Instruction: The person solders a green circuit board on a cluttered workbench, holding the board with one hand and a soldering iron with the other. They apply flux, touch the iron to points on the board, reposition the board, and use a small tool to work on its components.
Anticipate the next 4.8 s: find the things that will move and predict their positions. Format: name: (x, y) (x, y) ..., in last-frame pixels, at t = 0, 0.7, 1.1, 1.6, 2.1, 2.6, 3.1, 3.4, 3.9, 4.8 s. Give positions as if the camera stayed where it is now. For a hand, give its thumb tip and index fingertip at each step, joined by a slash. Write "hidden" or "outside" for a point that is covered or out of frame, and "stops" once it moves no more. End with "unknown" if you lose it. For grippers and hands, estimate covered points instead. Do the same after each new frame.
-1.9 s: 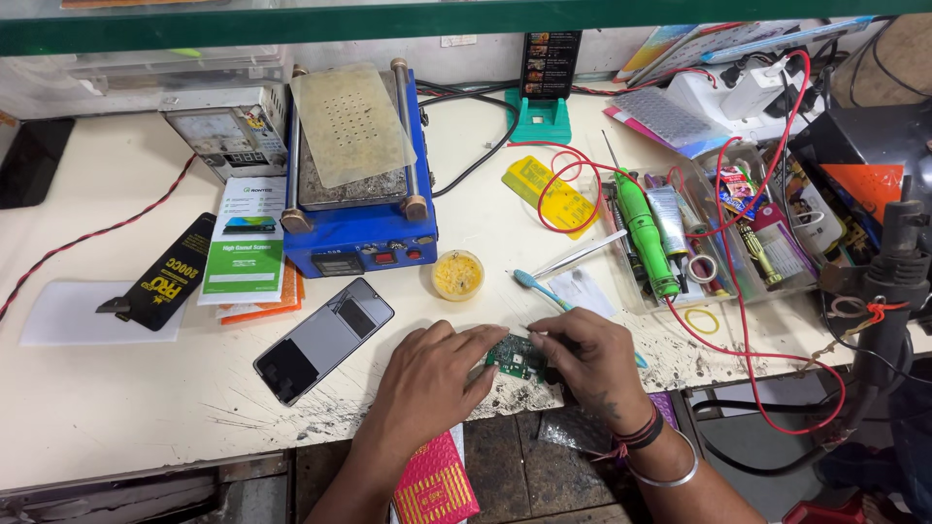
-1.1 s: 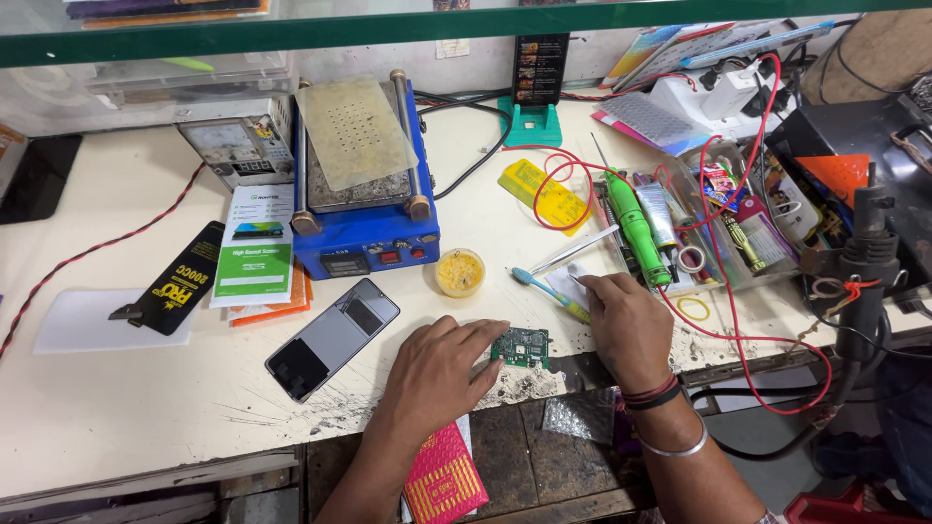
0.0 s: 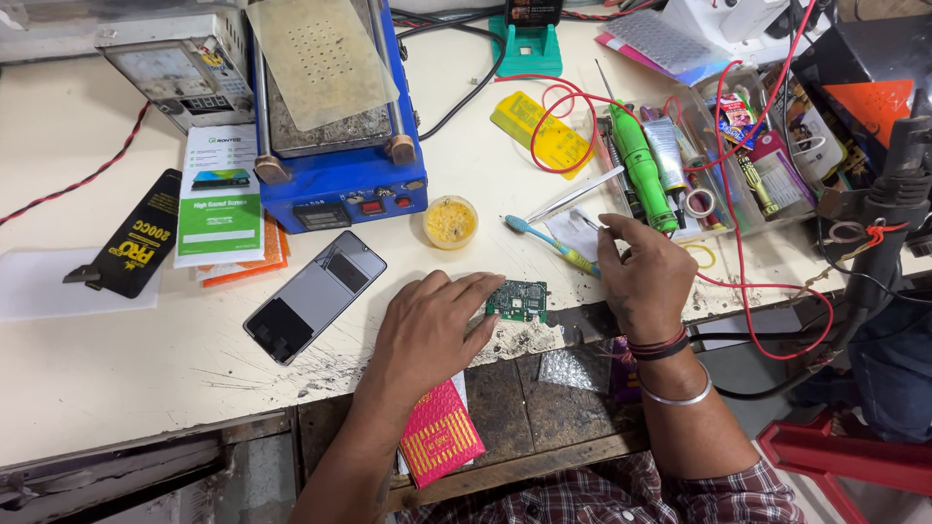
green-handled soldering iron: hidden hidden outside outside outside (623, 321) (615, 299) (626, 309) (626, 328) (619, 330)
small metal blade: (587, 221) (600, 236) stops
left hand: (494, 321)/(498, 275) (488, 321)/(493, 284) (489, 320)/(493, 281) (487, 322)/(491, 283) (488, 320)/(493, 283) (486, 334)/(487, 279) (482, 332)/(483, 272) (481, 325)/(485, 268) (499, 343)/(492, 275) (498, 334)/(492, 275)
right hand: (603, 230)/(606, 217) (711, 238)/(713, 225) outside outside outside (663, 331)/(642, 316) (620, 307)/(618, 292) (633, 310)/(634, 304) (628, 315)/(634, 324) (615, 314)/(620, 322)

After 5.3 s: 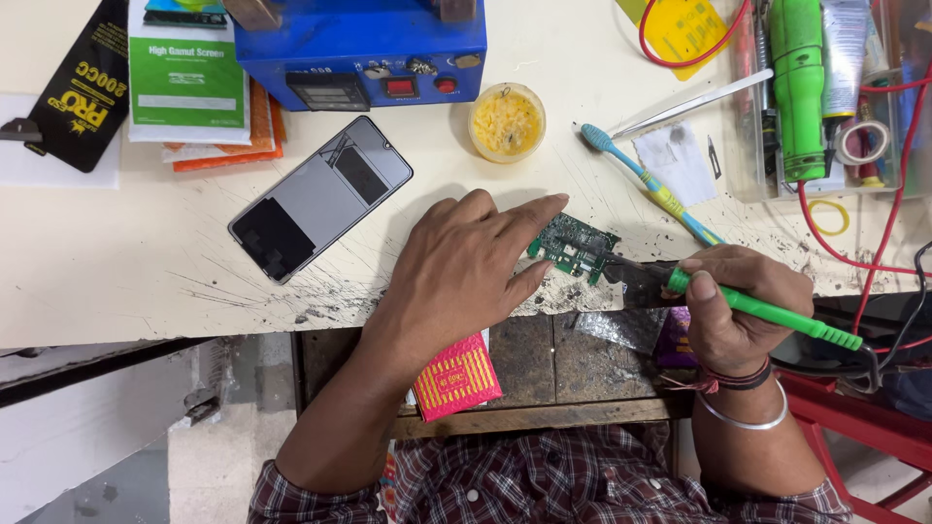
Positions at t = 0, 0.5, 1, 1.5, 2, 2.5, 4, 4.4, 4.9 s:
green-handled soldering iron: (699, 287) (698, 281) (698, 281) (746, 287) (604, 343) (553, 354) (616, 350) (619, 355) (623, 361)
flat metal file: hidden hidden hidden hidden hidden hidden (858, 400) (721, 319) (680, 293)
left hand: (548, 269)/(553, 193) (551, 267)/(555, 190) (543, 268)/(550, 194) (551, 247)/(556, 204) (629, 367)/(632, 338) (578, 389)/(593, 367) (624, 382)/(604, 371) (637, 387)/(604, 382) (636, 392)/(605, 386)
right hand: (704, 270)/(701, 277) (706, 263)/(703, 273) (704, 264)/(702, 272) (749, 316)/(768, 289) (563, 391)/(647, 334) (738, 375)/(766, 352) (846, 381)/(830, 385) (741, 355)/(736, 302) (725, 336)/(676, 286)

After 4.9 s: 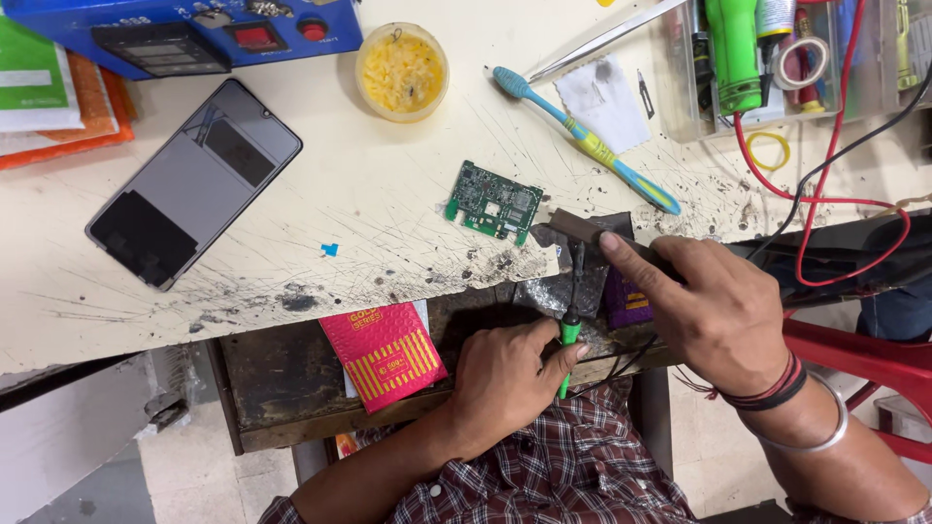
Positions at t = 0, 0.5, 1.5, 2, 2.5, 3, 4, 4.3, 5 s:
flat metal file: (619, 246) (609, 246) (632, 248) (645, 259) (637, 255) (629, 247) (606, 227) (646, 258) (606, 230)
right hand: (667, 285)/(613, 240) (665, 290)/(605, 242) (675, 285)/(615, 237) (680, 291)/(622, 244) (681, 291)/(622, 245) (674, 288)/(615, 239) (656, 272)/(597, 222) (682, 292)/(621, 241) (659, 276)/(598, 225)

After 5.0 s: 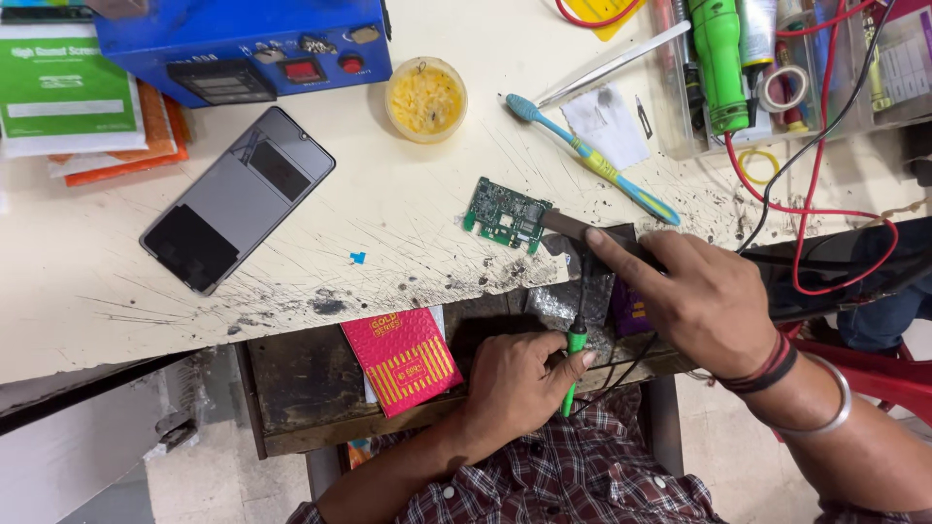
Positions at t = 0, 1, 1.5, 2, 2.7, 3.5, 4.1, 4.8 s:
flat metal file: (612, 243) (623, 248) (634, 254) (641, 267) (616, 245) (649, 270) (615, 243) (638, 256)
right hand: (663, 286)/(604, 239) (667, 286)/(610, 239) (676, 291)/(618, 243) (680, 302)/(624, 253) (663, 288)/(607, 238) (689, 302)/(631, 255) (656, 284)/(601, 233) (678, 292)/(621, 242)

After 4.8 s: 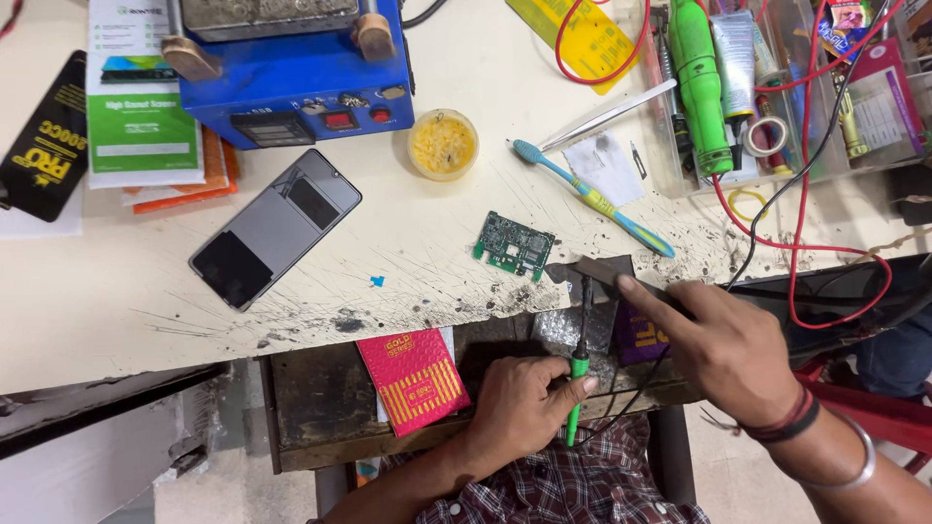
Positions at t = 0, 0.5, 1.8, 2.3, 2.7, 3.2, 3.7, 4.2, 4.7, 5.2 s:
flat metal file: (638, 288) (645, 299) (632, 287) (647, 294) (628, 279) (655, 299) (654, 304) (648, 303) stops
left hand: (595, 382)/(576, 383) (594, 385)/(577, 390) (597, 385)/(580, 391) (597, 387)/(577, 395) (595, 386)/(578, 385) (596, 385)/(578, 387) (593, 387)/(574, 402) (591, 385)/(567, 405) (592, 385)/(573, 404) (593, 382)/(567, 397)
right hand: (678, 323)/(621, 275) (680, 332)/(623, 282) (676, 321)/(615, 276) (684, 329)/(627, 281) (671, 317)/(615, 269) (680, 326)/(640, 285) (681, 331)/(635, 289) (682, 339)/(628, 286) stops

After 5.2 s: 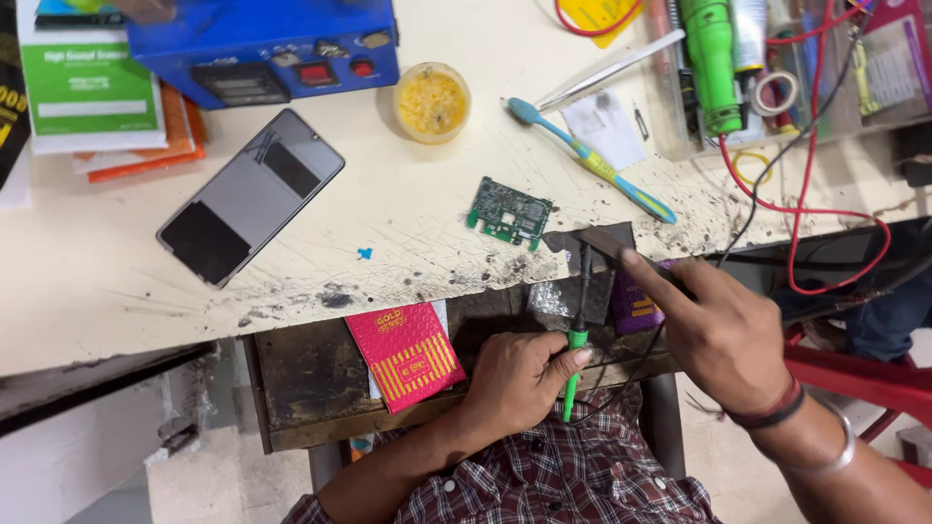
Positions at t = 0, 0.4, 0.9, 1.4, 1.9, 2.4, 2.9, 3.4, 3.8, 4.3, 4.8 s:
green-handled soldering iron: (578, 330) (575, 328) (574, 328) (560, 327) (558, 325) (561, 322) (561, 326) (631, 339) (656, 312) (777, 222) (817, 161)
flat metal file: (644, 265) (651, 270) (682, 309) (775, 386) (773, 372) (687, 275) hidden hidden hidden hidden hidden
left hand: (588, 352)/(561, 368) (584, 349)/(559, 369) (585, 352)/(568, 355) (575, 354)/(566, 356) (573, 353)/(564, 354) (577, 349)/(566, 352) (575, 353)/(567, 350) (671, 382)/(668, 370) (692, 358)/(691, 299) (501, 248)/(512, 160) (568, 137)/(571, 97)
right hand: (677, 304)/(626, 250) (683, 302)/(630, 252) (698, 341)/(670, 296) (785, 380)/(777, 347) (757, 384)/(754, 366) (694, 288)/(720, 296) (697, 366)/(702, 336) (640, 410)/(654, 340) (696, 372)/(692, 310) (796, 267)/(808, 229) (870, 194)/(834, 170)

